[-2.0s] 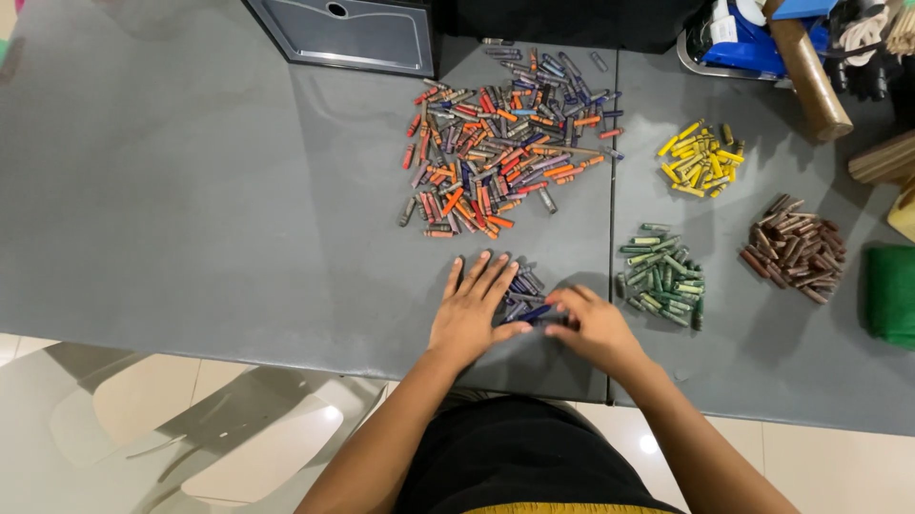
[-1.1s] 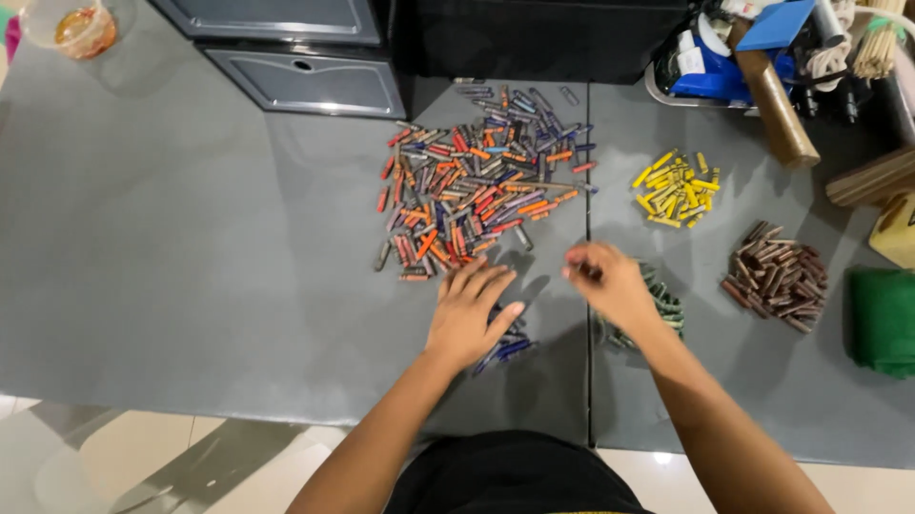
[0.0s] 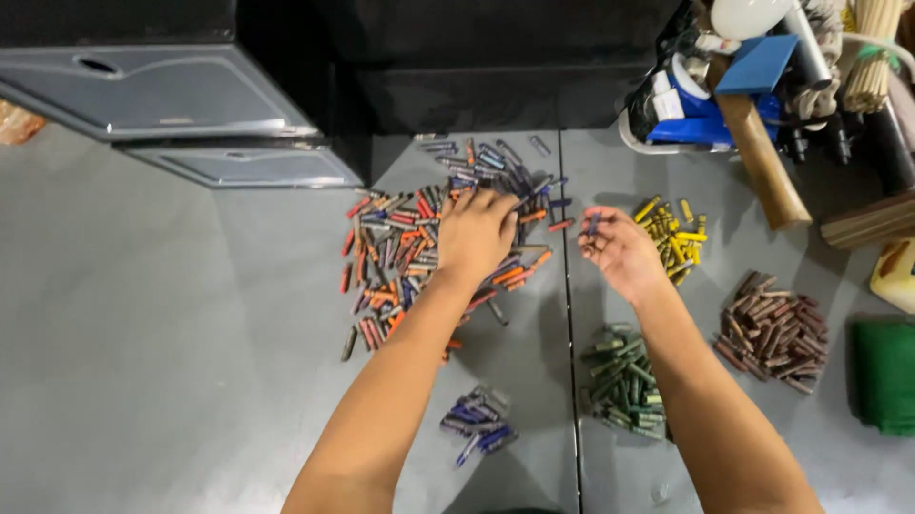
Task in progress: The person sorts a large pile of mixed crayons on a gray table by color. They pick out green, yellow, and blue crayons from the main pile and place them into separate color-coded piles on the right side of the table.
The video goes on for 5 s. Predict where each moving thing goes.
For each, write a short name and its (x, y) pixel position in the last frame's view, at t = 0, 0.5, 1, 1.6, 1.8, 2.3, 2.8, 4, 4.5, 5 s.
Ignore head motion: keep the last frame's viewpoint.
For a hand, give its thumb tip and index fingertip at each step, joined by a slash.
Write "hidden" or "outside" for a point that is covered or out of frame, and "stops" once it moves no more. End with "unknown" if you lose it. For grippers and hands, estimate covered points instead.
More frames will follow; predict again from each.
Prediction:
handful of dark blue crayons: (592, 230) (577, 196) (564, 165) (566, 165) (566, 170) (566, 182) (536, 151) hidden (596, 332) (534, 373)
handful of dark blue crayons: hidden hidden hidden (483, 195) (469, 198) (467, 201) (462, 210) hidden (464, 280) (437, 389)
left hand: (513, 216)/(513, 203) (524, 177)/(523, 174) (506, 196)/(504, 191) (468, 181)/(471, 164) (430, 167)/(468, 156) (453, 173)/(467, 155) (480, 205)/(471, 204) (493, 171)/(487, 169) (461, 255)/(473, 278) (442, 384)/(439, 376)
right hand: (599, 225)/(590, 213) (552, 193)/(558, 180) (553, 139)/(554, 141) (580, 144)/(567, 147) (553, 154)/(553, 155) (543, 166)/(539, 164) (516, 148)/(525, 143) (532, 197)/(536, 189) (585, 286)/(576, 303) (535, 350)/(529, 344)

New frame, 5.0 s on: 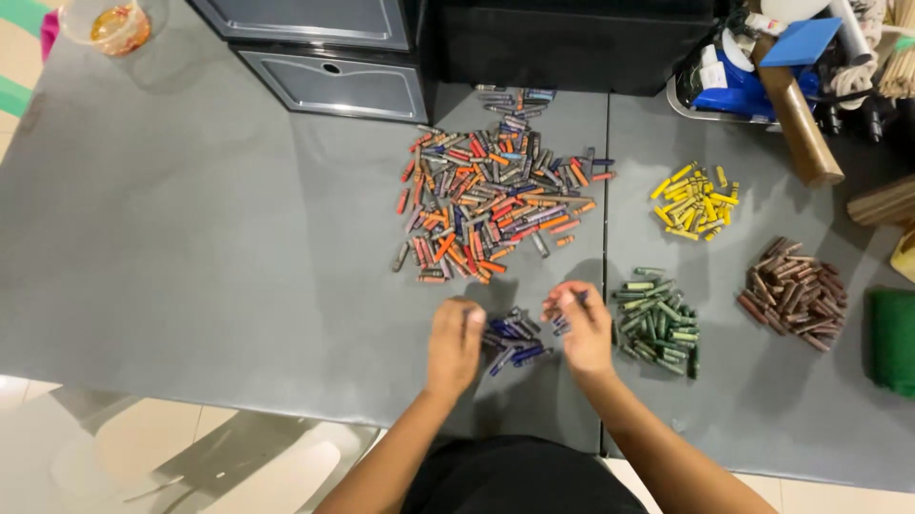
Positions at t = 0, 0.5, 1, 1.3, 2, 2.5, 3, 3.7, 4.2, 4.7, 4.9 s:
pile of dark blue crayons: (513, 340) (498, 346) (491, 349) (492, 349) (509, 348) stops
left hand: (478, 314)/(474, 310) (489, 354)/(481, 310) (499, 359)/(485, 315) (501, 362)/(488, 317) (475, 315)/(473, 289) (476, 332)/(486, 316) (475, 329)/(484, 310) (458, 271)/(458, 254) (425, 254)/(409, 227) stops
right hand: (566, 295)/(560, 292) (492, 377)/(502, 316) (491, 377)/(495, 322) (490, 376)/(496, 324) (520, 298)/(511, 281) (520, 318)/(497, 307) (536, 309)/(507, 296) (484, 261)/(472, 249) (461, 233)/(462, 212) (454, 227)/(455, 211) (451, 233)/(452, 213)

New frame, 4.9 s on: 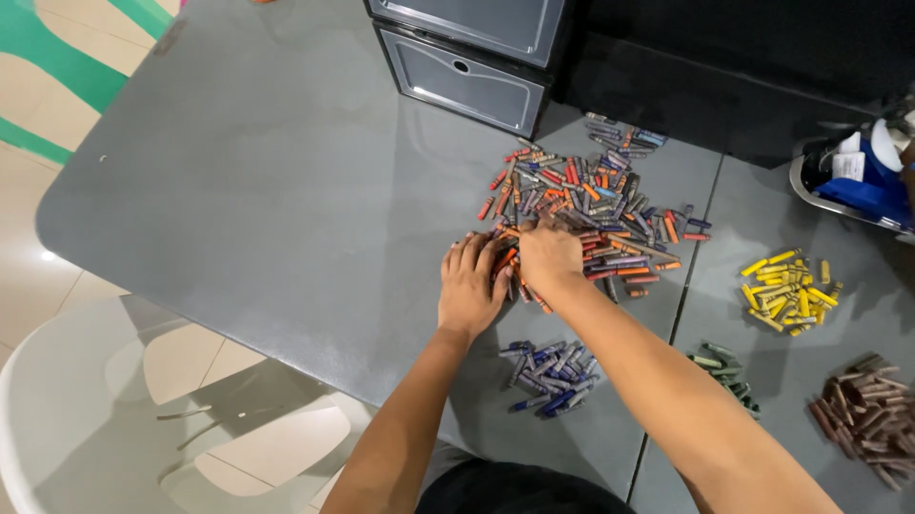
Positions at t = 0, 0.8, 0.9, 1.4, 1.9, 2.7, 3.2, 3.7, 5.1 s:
handful of dark blue crayons: hidden (589, 255) (609, 254) (614, 285) (601, 295) (617, 329) (599, 309) (656, 272) (628, 332)
left hand: (508, 268)/(493, 239) (506, 274)/(501, 242) (506, 276)/(506, 250) (524, 243)/(523, 236) (597, 291)/(608, 283) (546, 270)/(536, 256) (601, 302)/(585, 280) (533, 269)/(532, 258) (611, 320)/(614, 325)
right hand: (527, 250)/(533, 231) (589, 240)/(584, 228) (618, 244)/(608, 239) (616, 262)/(599, 273) (638, 274)/(617, 281) (616, 297)/(607, 299) (630, 271)/(592, 280) (631, 265)/(631, 266) (634, 308)/(618, 300)

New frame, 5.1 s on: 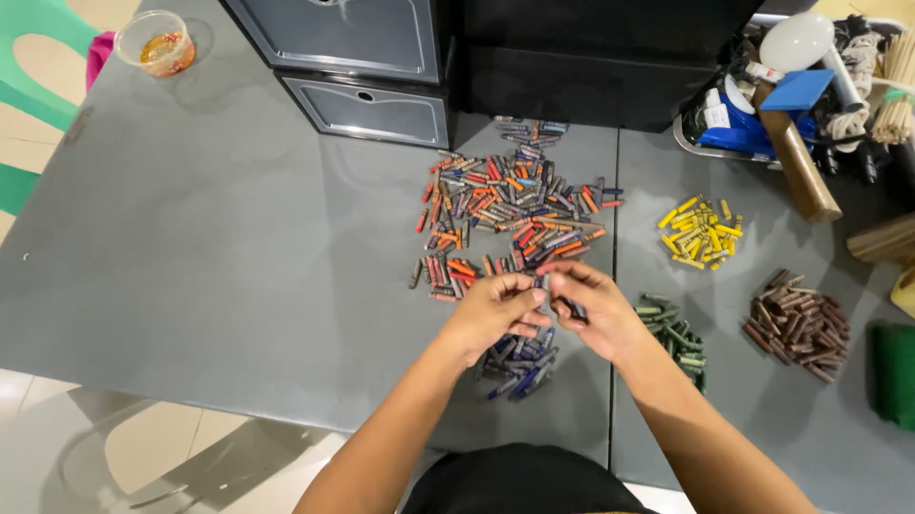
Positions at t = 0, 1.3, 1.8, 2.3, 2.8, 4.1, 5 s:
handful of dark blue crayons: hidden hidden hidden hidden hidden (496, 245) (453, 212)
left hand: (539, 292)/(544, 296) (523, 409)/(517, 337) (532, 413)/(519, 337) (515, 338)/(516, 318) (483, 313)/(483, 296) (425, 228)/(421, 215) (438, 256)/(399, 220)
right hand: (558, 277)/(546, 275) (518, 370)/(526, 336) (544, 347)/(534, 330) (552, 320)/(541, 313) (561, 288)/(561, 275) (499, 223)/(478, 229) (444, 223)/(452, 211)

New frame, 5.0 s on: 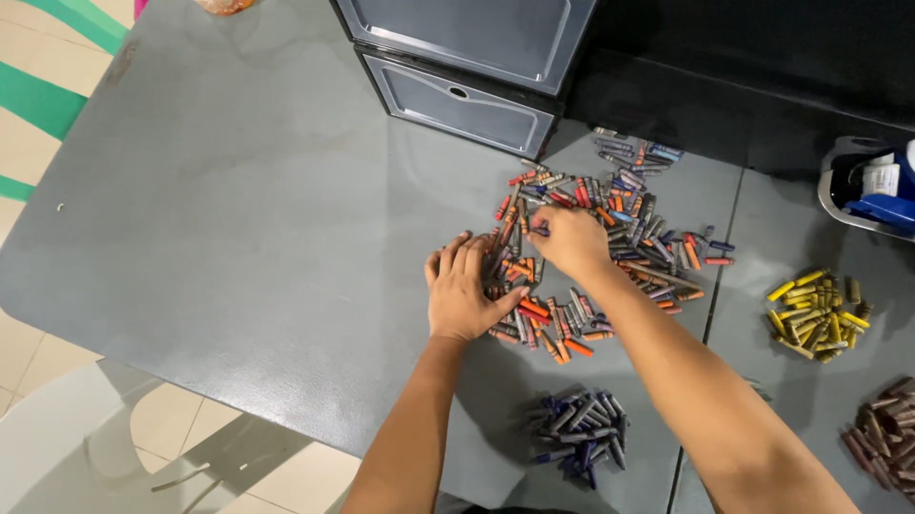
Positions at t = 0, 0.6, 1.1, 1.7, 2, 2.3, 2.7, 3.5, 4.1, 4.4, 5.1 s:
pile of dark blue crayons: (579, 433) (579, 433) (579, 433) (579, 433) (579, 433) (579, 433) (579, 433) (583, 436) (600, 434) (584, 436) (584, 436)
handful of dark blue crayons: (540, 228) (586, 277) (566, 235) (546, 191) (533, 193) (535, 191) (680, 414) hidden hidden hidden hidden
short red crayon: (503, 207) (503, 207) (503, 207) (503, 207) (503, 207) (503, 207) (503, 207) (503, 207) (503, 207) (503, 207) (441, 195)
left hand: (527, 290)/(488, 238) (499, 274)/(488, 242) (504, 273)/(489, 243) (505, 270)/(489, 238) (506, 269)/(490, 240) (508, 270)/(490, 242) (511, 283)/(491, 256) (601, 495)/(598, 401) (600, 474)/(597, 403) (479, 320)/(466, 294) (437, 212)/(444, 202)
right hand: (527, 239)/(538, 226) (600, 255)/(588, 259) (550, 259)/(556, 253) (539, 202)/(545, 188) (530, 211)/(542, 194) (531, 206)/(542, 200) (700, 396)/(670, 397) (615, 446)/(615, 415) (667, 421)/(651, 396) (603, 391)/(604, 367) (498, 255)/(499, 232)

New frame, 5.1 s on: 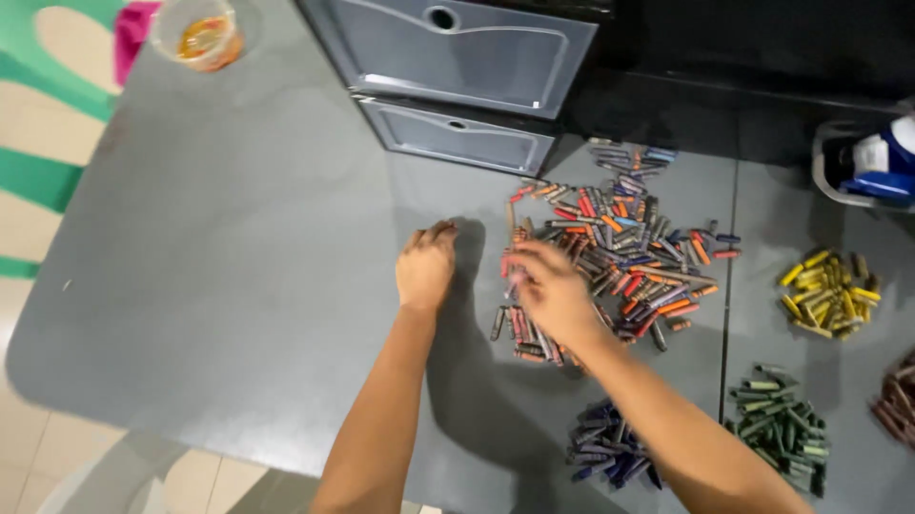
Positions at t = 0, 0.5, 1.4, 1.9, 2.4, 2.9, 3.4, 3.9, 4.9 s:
handful of dark blue crayons: hidden hidden (664, 178) (665, 199) (696, 225) (657, 361) (665, 354) (747, 280) (743, 234)
left hand: (447, 243)/(453, 232) (598, 247)/(606, 236) (624, 185)/(620, 177) (634, 214)/(636, 211) (618, 247)/(612, 234) (641, 360)/(646, 342) (647, 361)/(640, 338) (636, 318)/(631, 302) (709, 278)/(714, 252)
right hand: (515, 279)/(514, 257) (629, 201)/(625, 192) (684, 174)/(683, 171) (664, 193)/(669, 192) (702, 215)/(690, 216) (684, 350)/(657, 343) (680, 329)/(664, 350) (732, 272)/(730, 266) (716, 225)/(732, 229)

